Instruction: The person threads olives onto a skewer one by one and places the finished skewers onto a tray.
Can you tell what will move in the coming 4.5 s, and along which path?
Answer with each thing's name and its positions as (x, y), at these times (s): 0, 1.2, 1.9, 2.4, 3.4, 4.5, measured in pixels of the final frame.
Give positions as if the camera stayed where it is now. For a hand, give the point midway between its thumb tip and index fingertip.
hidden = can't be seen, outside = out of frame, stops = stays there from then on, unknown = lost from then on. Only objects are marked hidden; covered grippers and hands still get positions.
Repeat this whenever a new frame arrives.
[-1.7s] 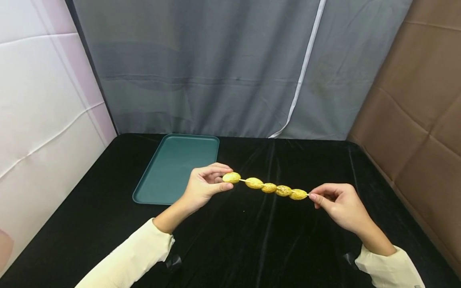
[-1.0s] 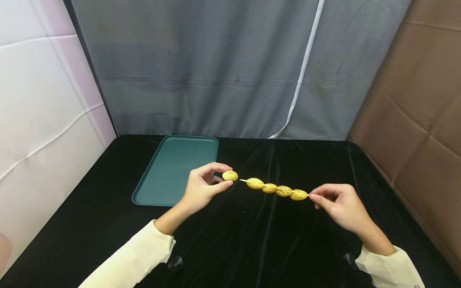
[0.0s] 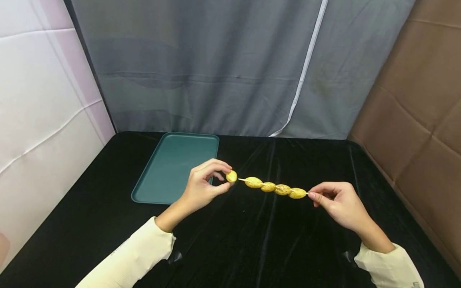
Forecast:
wooden skewer with yellow olives: (276, 189) (276, 193) (276, 193) (276, 194) (276, 200) (276, 192)
yellow olive: (231, 176) (231, 182) (231, 183) (235, 184) (239, 187) (230, 176)
left hand: (222, 178) (222, 183) (222, 185) (226, 187) (229, 190) (221, 176)

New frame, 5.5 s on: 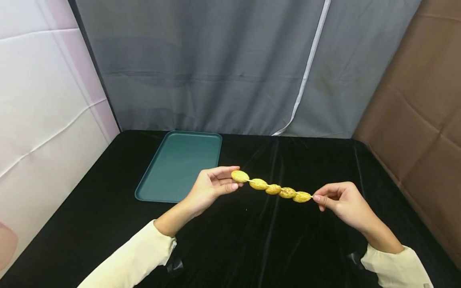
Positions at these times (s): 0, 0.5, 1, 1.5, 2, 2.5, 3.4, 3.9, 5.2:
yellow olive: (240, 176) (235, 176) (234, 178) (237, 176) (237, 173) (237, 177) (235, 181) (234, 186) (229, 186)
left hand: (230, 178) (225, 177) (225, 176) (226, 177) (227, 174) (228, 180) (225, 182) (223, 187) (219, 188)

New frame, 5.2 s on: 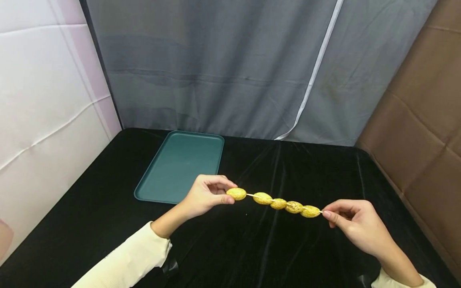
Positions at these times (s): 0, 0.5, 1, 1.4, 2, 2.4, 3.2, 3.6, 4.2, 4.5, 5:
left hand: (226, 195) (227, 196) (229, 197) (230, 197) (230, 186) stops

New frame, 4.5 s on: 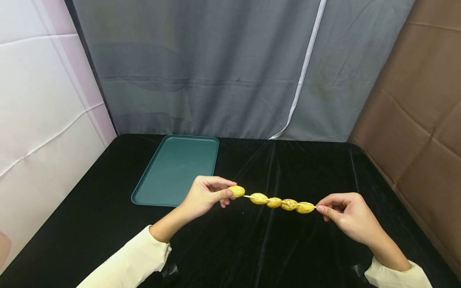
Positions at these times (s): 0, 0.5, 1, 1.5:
wooden skewer with yellow olives: (282, 204) (281, 203) (278, 203) (273, 198)
right hand: (306, 208) (306, 209) (302, 205) (294, 199)

